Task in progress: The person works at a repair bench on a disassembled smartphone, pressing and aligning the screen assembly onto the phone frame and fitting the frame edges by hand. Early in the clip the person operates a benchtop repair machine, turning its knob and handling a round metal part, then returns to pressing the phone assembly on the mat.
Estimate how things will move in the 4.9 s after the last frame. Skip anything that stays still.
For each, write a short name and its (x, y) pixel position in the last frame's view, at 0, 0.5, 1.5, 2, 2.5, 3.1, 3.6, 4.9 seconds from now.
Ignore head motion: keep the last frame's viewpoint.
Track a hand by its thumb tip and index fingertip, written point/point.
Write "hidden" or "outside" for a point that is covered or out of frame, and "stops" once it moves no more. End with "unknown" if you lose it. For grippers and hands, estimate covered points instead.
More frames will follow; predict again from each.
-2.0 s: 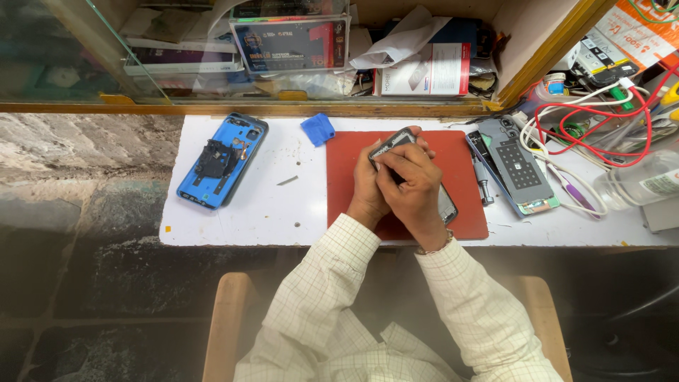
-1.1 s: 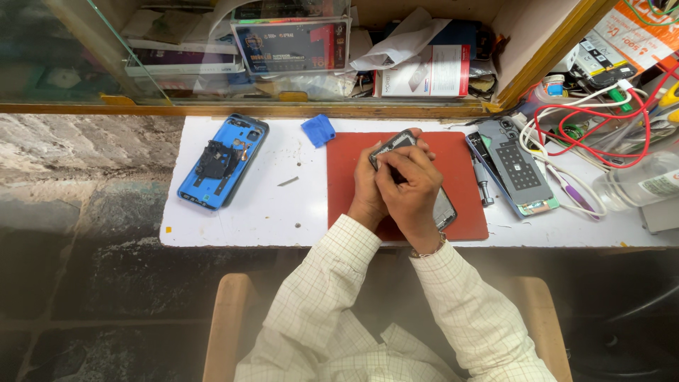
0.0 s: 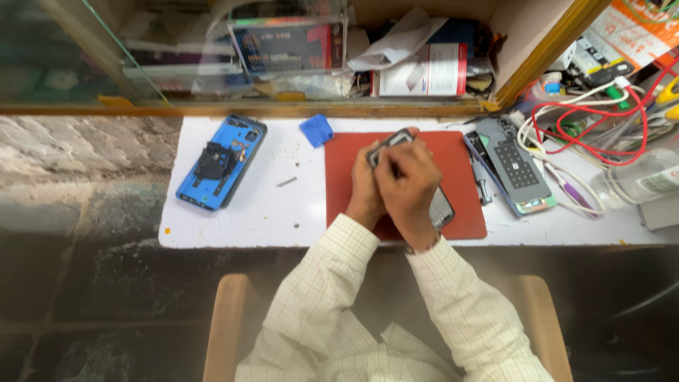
left hand: (374, 141)/(415, 131) (368, 135)/(414, 131) (371, 144)/(407, 133) (369, 147)/(403, 136) (369, 145)/(403, 133) (368, 145)/(401, 135) (360, 143)/(406, 133) (375, 191)/(386, 179)
right hand: (379, 159)/(382, 153) (405, 147)/(408, 141) (411, 142)/(412, 134) (410, 143)/(411, 135) (409, 143)/(411, 136) (410, 141)/(414, 134) (448, 154)/(450, 154) (371, 185)/(373, 178)

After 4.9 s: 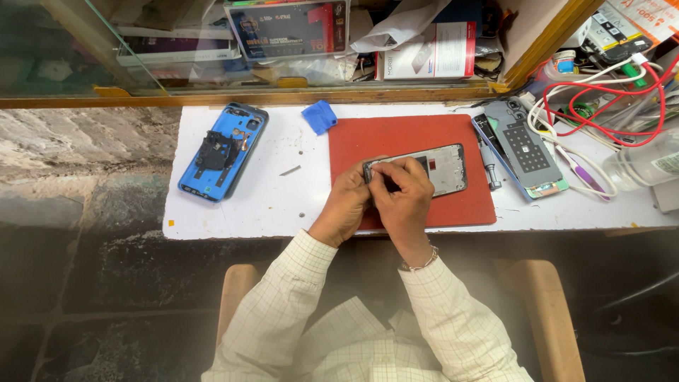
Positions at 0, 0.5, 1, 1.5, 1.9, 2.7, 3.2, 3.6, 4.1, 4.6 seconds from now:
right hand: (375, 172)/(378, 165) (379, 169)/(379, 161) (377, 171)/(378, 164) (377, 170)/(380, 163) (391, 167)/(393, 163) (380, 169)/(384, 164) (380, 168)/(385, 164) (381, 168)/(386, 163) (402, 160)/(405, 155) (453, 151)/(461, 147)

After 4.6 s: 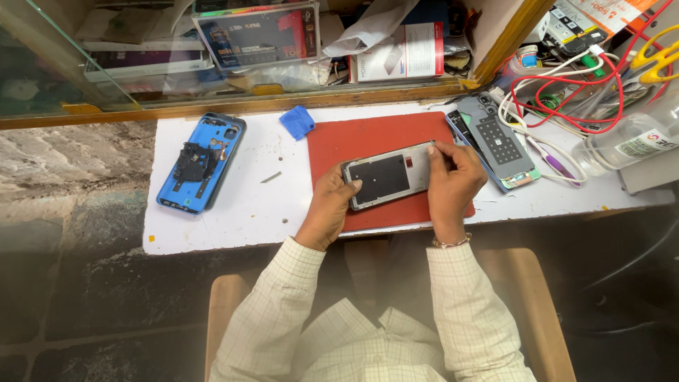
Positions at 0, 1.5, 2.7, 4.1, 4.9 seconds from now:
silver and black phone frame: (394, 175) (396, 173) (392, 171) (389, 172) (392, 195)
left hand: (360, 182)/(368, 162) (362, 181)/(368, 162) (359, 179)/(365, 162) (357, 178)/(363, 160) (387, 240)/(341, 186)
right hand: (429, 148)/(437, 145) (441, 140)/(440, 137) (412, 151)/(411, 147) (429, 148)/(433, 142) (424, 159)/(424, 157)

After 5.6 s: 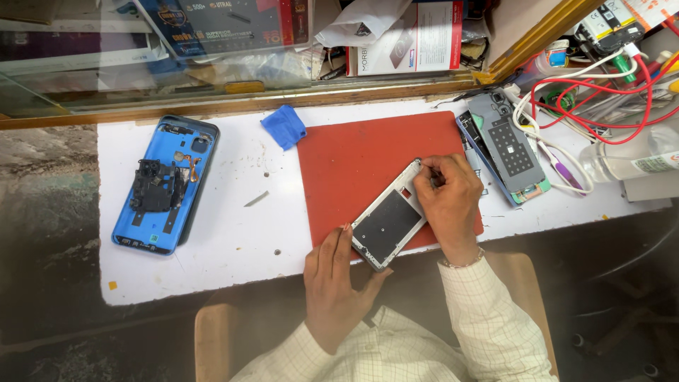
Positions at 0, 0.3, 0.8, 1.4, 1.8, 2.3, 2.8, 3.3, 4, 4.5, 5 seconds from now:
silver and black phone frame: (394, 214) (394, 215) (393, 217) (392, 216) (392, 215) (387, 210) (367, 206) stops
left hand: (387, 269)/(344, 228) (391, 273)/(342, 232) (392, 277)/(340, 235) (391, 277)/(344, 240) (391, 275)/(343, 239) (355, 258)/(329, 205) (378, 241)/(367, 205) (412, 252)/(409, 220) (416, 254)/(412, 223) (418, 256)/(412, 224) (414, 255)/(405, 220)
right hand: (426, 167)/(428, 162) (427, 168)/(428, 162) (425, 170)/(423, 165) (422, 172)/(421, 167) (421, 172)/(421, 168) (436, 182)/(438, 169) (444, 208)/(443, 199) (435, 216)/(435, 209) (431, 214)/(432, 208) stops

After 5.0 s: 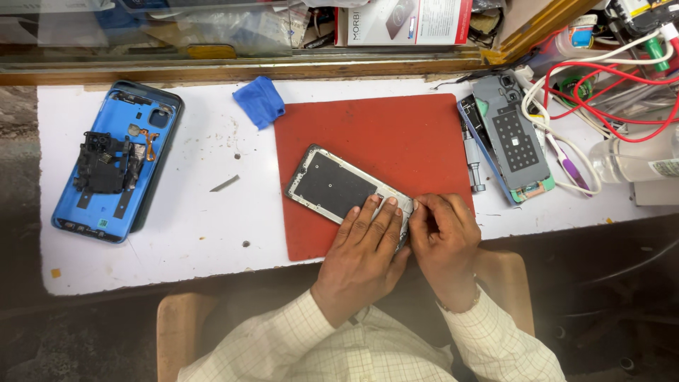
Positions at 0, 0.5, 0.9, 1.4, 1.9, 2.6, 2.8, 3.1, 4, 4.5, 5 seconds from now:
right hand: (420, 203)/(422, 197) (420, 201)/(420, 197) (417, 199)/(418, 193) (420, 201)/(420, 195) (420, 202)/(422, 197) (411, 195)/(413, 190) (404, 188)/(405, 184) (423, 192)/(425, 188) (429, 205)/(430, 200) (418, 200)/(420, 194) (420, 200)/(421, 194)

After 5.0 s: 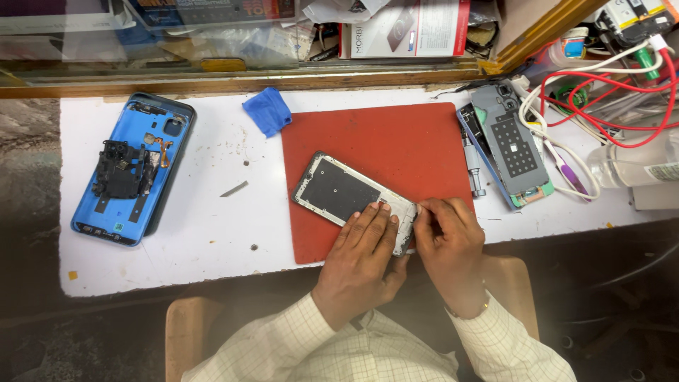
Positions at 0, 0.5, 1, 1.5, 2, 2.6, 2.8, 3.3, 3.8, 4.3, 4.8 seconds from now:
right hand: (422, 205)/(422, 200) (412, 199)/(413, 195) (399, 190)/(400, 187) (398, 189)/(397, 185) (423, 199)/(426, 194) (418, 204)/(421, 199) (414, 200)/(417, 195) (416, 199)/(417, 195) (402, 189)/(402, 185) (340, 153)/(341, 147) (342, 152)/(342, 148)

